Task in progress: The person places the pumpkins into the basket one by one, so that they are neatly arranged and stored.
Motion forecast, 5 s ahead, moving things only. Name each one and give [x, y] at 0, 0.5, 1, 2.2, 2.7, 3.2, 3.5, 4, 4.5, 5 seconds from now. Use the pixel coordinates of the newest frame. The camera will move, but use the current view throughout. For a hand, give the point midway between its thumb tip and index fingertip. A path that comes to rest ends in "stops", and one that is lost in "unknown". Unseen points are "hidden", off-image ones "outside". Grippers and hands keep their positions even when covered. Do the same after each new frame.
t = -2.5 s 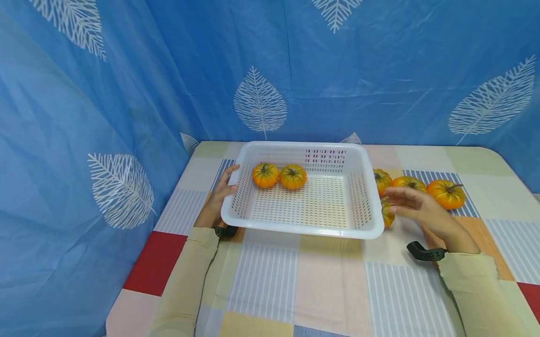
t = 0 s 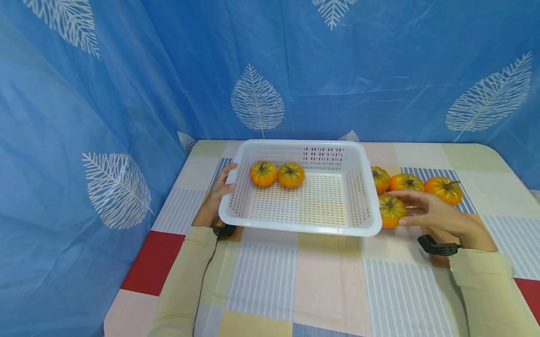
small orange pumpkin: [391, 211] [397, 208] [403, 203] [384, 197] [369, 193] [354, 184] [341, 178] [327, 167] [322, 166] [320, 167]
right hand: [397, 208] [407, 205] [415, 200] [398, 196] [381, 192] [365, 180] [350, 173] [336, 163] [330, 161] [327, 162]

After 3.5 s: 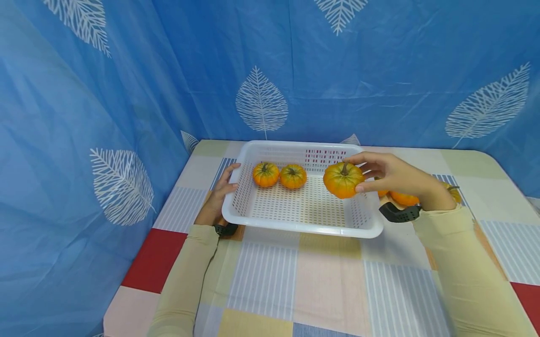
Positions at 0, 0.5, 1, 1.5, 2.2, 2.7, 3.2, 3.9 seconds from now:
small orange pumpkin: [343, 180] [330, 169] [325, 168] [323, 169] [320, 174] stops
right hand: [353, 175] [338, 165] [332, 163] [329, 165] [326, 170] [325, 172] [328, 176] [330, 171]

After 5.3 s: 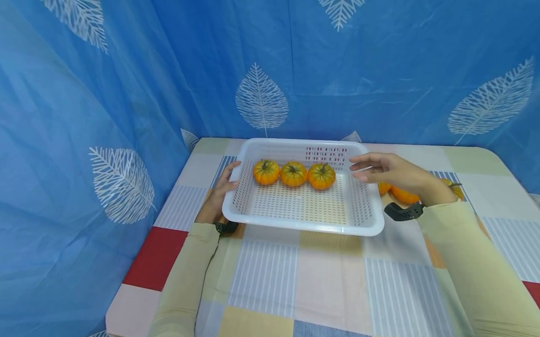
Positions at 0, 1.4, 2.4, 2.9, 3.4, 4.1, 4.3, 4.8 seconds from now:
right hand: [357, 169] [387, 186] [434, 171] [447, 169] [464, 170] [459, 183] [458, 186] [453, 190]

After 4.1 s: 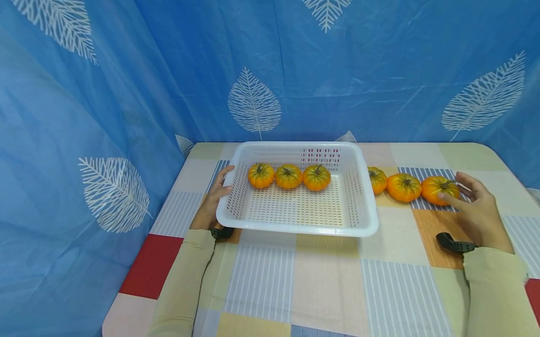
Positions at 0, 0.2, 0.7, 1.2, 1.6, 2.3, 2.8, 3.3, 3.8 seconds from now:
small orange pumpkin: [440, 191] [440, 191] [440, 190] [442, 187] [443, 183] [437, 175] [421, 175] [409, 177] [398, 180]
right hand: [455, 180] [453, 183] [449, 187] [455, 183] [456, 179] [447, 170] [430, 171] [417, 173] [405, 176]

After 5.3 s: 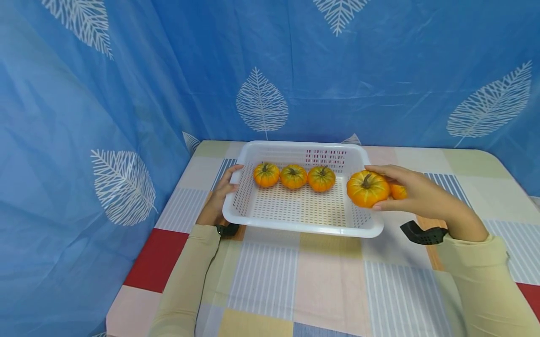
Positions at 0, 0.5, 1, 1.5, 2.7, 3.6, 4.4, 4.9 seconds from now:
small orange pumpkin: [368, 188] [349, 187] [330, 182] [314, 181] [286, 187] [273, 197] [266, 200] [261, 198]
right hand: [375, 189] [353, 185] [335, 180] [317, 178] [290, 185] [276, 194] [270, 197] [265, 195]

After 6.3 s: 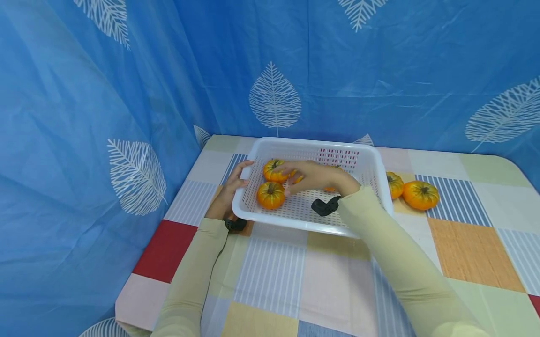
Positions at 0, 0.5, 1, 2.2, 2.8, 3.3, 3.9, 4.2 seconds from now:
right hand: [281, 182] [291, 175] [304, 175] [373, 172] [392, 180] [399, 182] [419, 173] [430, 170]

